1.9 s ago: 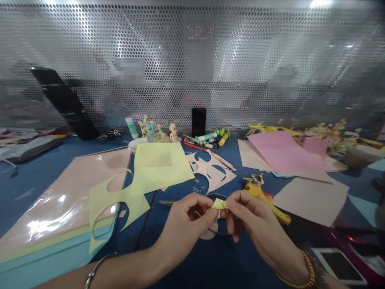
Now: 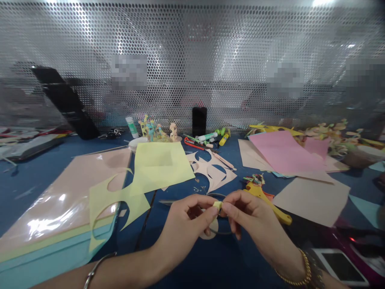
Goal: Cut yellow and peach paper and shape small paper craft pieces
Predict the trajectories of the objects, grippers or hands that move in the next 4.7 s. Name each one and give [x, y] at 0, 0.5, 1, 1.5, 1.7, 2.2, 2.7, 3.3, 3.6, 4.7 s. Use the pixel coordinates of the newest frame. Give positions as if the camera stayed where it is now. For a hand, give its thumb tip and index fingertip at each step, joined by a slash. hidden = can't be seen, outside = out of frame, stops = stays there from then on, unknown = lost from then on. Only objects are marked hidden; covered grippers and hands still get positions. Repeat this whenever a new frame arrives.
left hand: [219, 207]/[218, 206] [218, 204]/[218, 211] [214, 201]/[215, 203] [215, 204]/[213, 202] [215, 204]/[213, 201] [218, 211]/[218, 203] [219, 210]/[217, 217] [217, 208]/[215, 215] [217, 209]/[214, 216] [216, 204]/[213, 209]
right hand: [222, 201]/[223, 209] [216, 214]/[221, 220] [216, 210]/[218, 220] [216, 212]/[218, 220] [216, 212]/[219, 221] [220, 205]/[220, 205] [221, 204]/[220, 205] [222, 200]/[221, 205] [222, 199]/[222, 209] [219, 203]/[219, 216]

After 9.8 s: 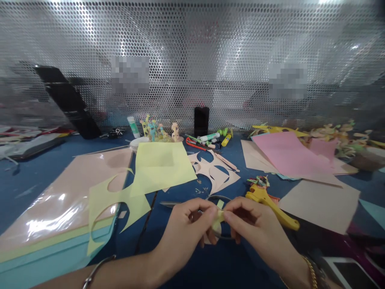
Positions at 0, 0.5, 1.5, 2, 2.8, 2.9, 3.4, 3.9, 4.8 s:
narrow yellow paper strip: [220, 215] [223, 207] [218, 214] [218, 216] [223, 218] [223, 218] [221, 218] [221, 218] [221, 214]
left hand: [218, 209]/[220, 217] [219, 208]/[218, 221] [221, 208]/[221, 211] [221, 216]/[225, 213] [218, 203]/[225, 212] [219, 203]/[225, 211] [216, 201]/[224, 211] [222, 211]/[218, 222] [221, 211]/[217, 219]
right hand: [222, 211]/[224, 220] [219, 212]/[222, 218] [226, 215]/[220, 218] [228, 211]/[223, 208] [228, 207]/[230, 217] [227, 207]/[231, 218] [226, 206]/[229, 218] stops

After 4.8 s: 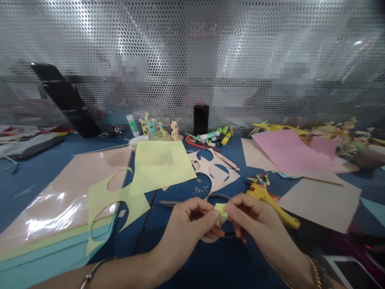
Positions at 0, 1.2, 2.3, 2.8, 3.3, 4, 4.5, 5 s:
left hand: [220, 210]/[217, 218] [222, 215]/[222, 218] [220, 210]/[218, 224] [220, 208]/[217, 219] [214, 202]/[218, 215] [217, 204]/[218, 216] [216, 204]/[217, 212] [220, 209]/[219, 217]
right hand: [225, 203]/[227, 217] [223, 206]/[225, 218] [224, 205]/[224, 218] [218, 213]/[222, 220] [220, 212]/[224, 221] [218, 214]/[221, 221] [218, 216]/[221, 222] [224, 205]/[226, 213]

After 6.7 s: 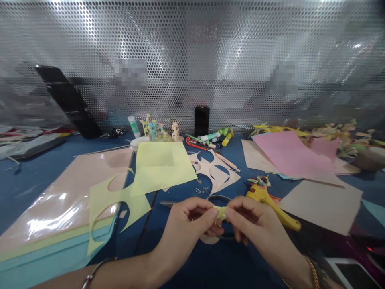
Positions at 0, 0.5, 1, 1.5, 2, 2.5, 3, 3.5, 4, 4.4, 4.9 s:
right hand: [221, 212]/[226, 220] [226, 207]/[227, 220] [219, 212]/[222, 222] [224, 205]/[224, 222] [221, 210]/[224, 222] [221, 212]/[224, 221] [220, 210]/[224, 220] [223, 210]/[226, 223] [226, 203]/[227, 224] [221, 208]/[228, 225] [222, 206]/[225, 221]

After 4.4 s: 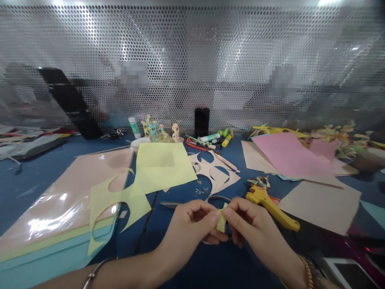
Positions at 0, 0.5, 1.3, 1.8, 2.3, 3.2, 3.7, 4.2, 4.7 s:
narrow yellow paper strip: [222, 218] [222, 217] [223, 216] [218, 210] [222, 213] [220, 218] [232, 228] [229, 194] [223, 198]
left hand: [221, 209]/[218, 220] [220, 207]/[218, 218] [223, 212]/[220, 218] [216, 204]/[215, 213] [218, 205]/[218, 215] [219, 206]/[217, 216] [220, 212]/[221, 221] [225, 221]/[221, 226] [223, 218]/[219, 224]
right hand: [221, 208]/[228, 225] [222, 206]/[225, 221] [221, 209]/[227, 222] [218, 217]/[223, 228] [220, 212]/[224, 228] [224, 221]/[223, 211] [219, 214]/[222, 219] [220, 208]/[228, 223] [220, 210]/[225, 222]

